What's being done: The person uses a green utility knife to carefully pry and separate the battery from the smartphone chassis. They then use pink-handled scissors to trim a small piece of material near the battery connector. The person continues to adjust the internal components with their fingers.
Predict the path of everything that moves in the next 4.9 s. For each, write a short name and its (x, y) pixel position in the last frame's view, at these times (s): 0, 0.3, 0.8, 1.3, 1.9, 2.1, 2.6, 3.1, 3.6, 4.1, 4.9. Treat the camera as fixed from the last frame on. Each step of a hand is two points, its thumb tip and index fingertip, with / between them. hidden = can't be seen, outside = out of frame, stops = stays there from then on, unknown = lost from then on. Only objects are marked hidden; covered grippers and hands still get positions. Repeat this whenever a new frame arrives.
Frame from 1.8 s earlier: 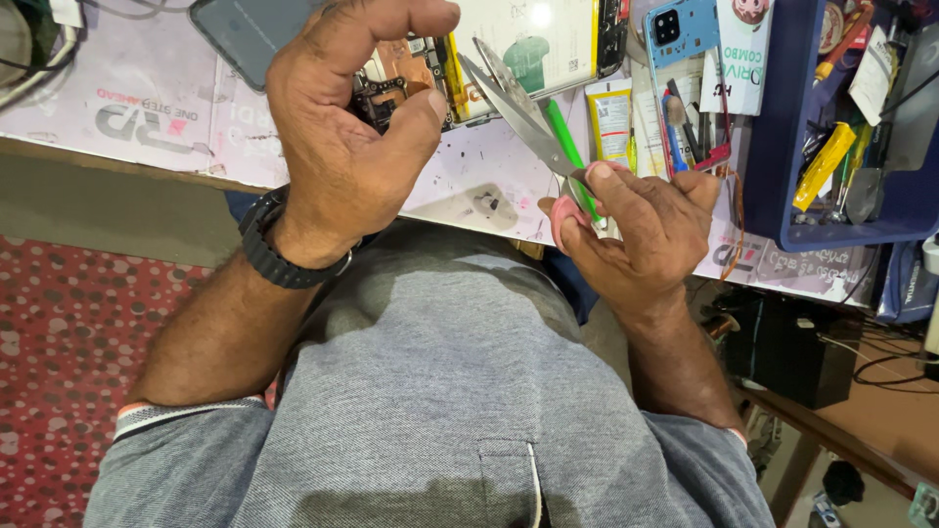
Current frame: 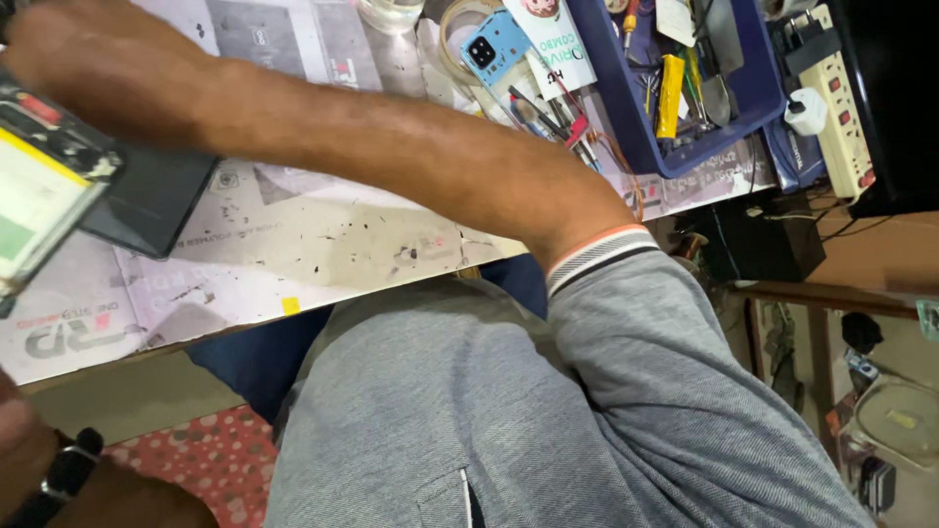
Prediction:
opened smartphone chassis with battery: hidden (119, 216) (299, 229) (340, 163) (335, 175) (335, 182) (327, 177) (261, 187) (287, 180) (299, 190) (273, 189)
light blue phone back frame with camera cover: (521, 85) (521, 85) (521, 85) (521, 85) (521, 85) (521, 85) (521, 85) (521, 85) (444, 118) (340, 163) (322, 157)
right hand: (27, 73)/(5, 63) outside/(200, 45) (350, 177)/(311, 158) (413, 136)/(375, 129) (400, 157)/(366, 137) (399, 163)/(368, 143) (398, 163)/(367, 140) (368, 190)/(360, 146) (490, 111)/(509, 55) (367, 236)/(371, 135) (321, 234)/(335, 124)

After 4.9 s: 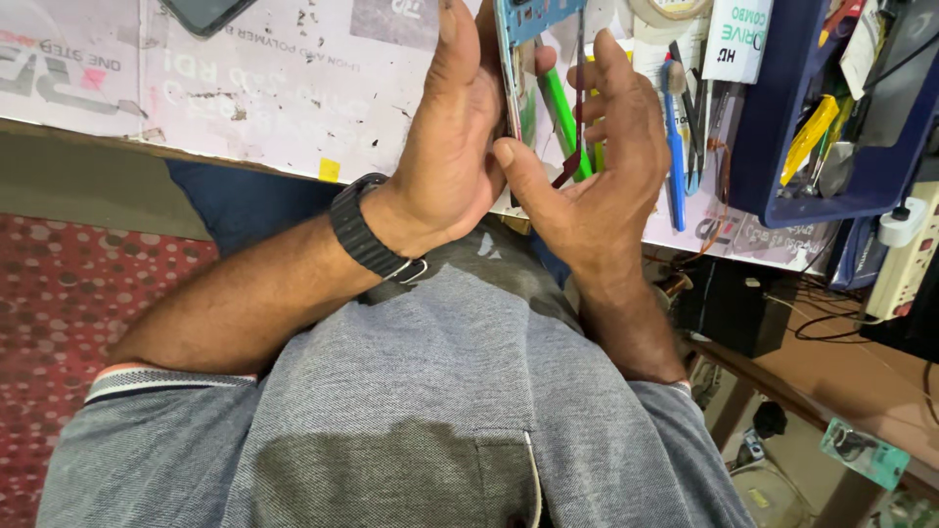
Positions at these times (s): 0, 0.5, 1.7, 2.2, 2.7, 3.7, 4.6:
opened smartphone chassis with battery: (508, 81) (507, 87) (527, 102) (523, 103) (539, 106) (535, 113) (540, 115)
light blue phone back frame with camera cover: (546, 70) (543, 77) (543, 98) (536, 99) (549, 103) (552, 123) (582, 118)
left hand: (433, 26)/(535, 24) (444, 30)/(532, 10) (493, 55)/(566, 57) (488, 57)/(557, 41) (514, 88)/(549, 23) (535, 161)/(521, 49) (539, 164)/(515, 37)
right hand: (499, 151)/(609, 47) (499, 150)/(601, 50) (516, 162)/(565, 70) (512, 162)/(561, 74) (526, 158)/(571, 68) (540, 193)/(573, 103) (567, 185)/(605, 89)

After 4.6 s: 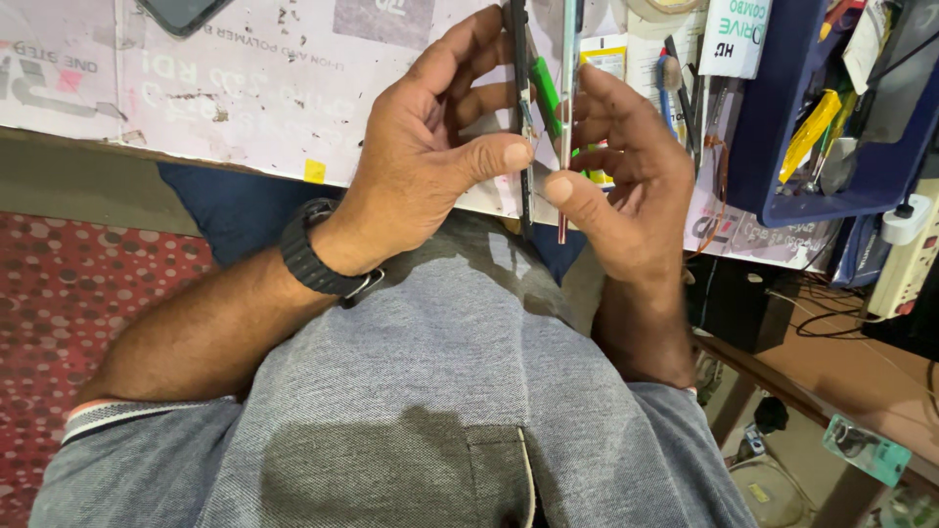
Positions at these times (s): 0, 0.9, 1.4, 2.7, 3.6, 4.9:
opened smartphone chassis with battery: (524, 106) (470, 87) (478, 68) (483, 92) (497, 83) (503, 92)
light blue phone back frame with camera cover: (568, 109) (627, 79) stops
left hand: (524, 158)/(497, 24) (439, 148)/outside (467, 159)/outside (494, 142)/outside (506, 132)/outside (511, 135)/outside
right hand: (553, 178)/(592, 77) (578, 151)/(616, 112) (483, 188)/(522, 133) (508, 178)/(537, 110) (513, 146)/(534, 110) (512, 153)/(533, 118)

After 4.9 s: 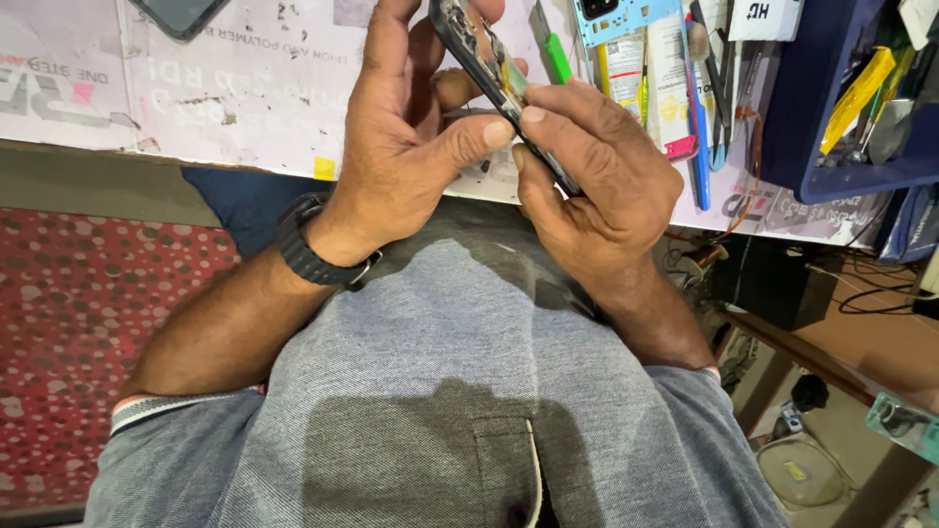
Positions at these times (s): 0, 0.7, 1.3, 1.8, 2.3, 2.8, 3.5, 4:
opened smartphone chassis with battery: (502, 85) (489, 88) (505, 86) (511, 87) (509, 88) (501, 74) (484, 68) (496, 79)
light blue phone back frame with camera cover: (640, 59) (640, 59) (640, 59) (640, 59) (640, 59) (684, 64) (538, 74) (527, 74)
left hand: (512, 130)/outside (513, 131)/outside (523, 138)/outside (507, 122)/outside (481, 93)/outside (469, 75)/outside stops
right hand: (515, 149)/(533, 112) (538, 155)/(549, 118) (547, 153)/(548, 121) (686, 90)/(722, 55) (593, 144)/(661, 68) (643, 121)/(721, 38) (533, 172)/(568, 81) (529, 173)/(567, 51)

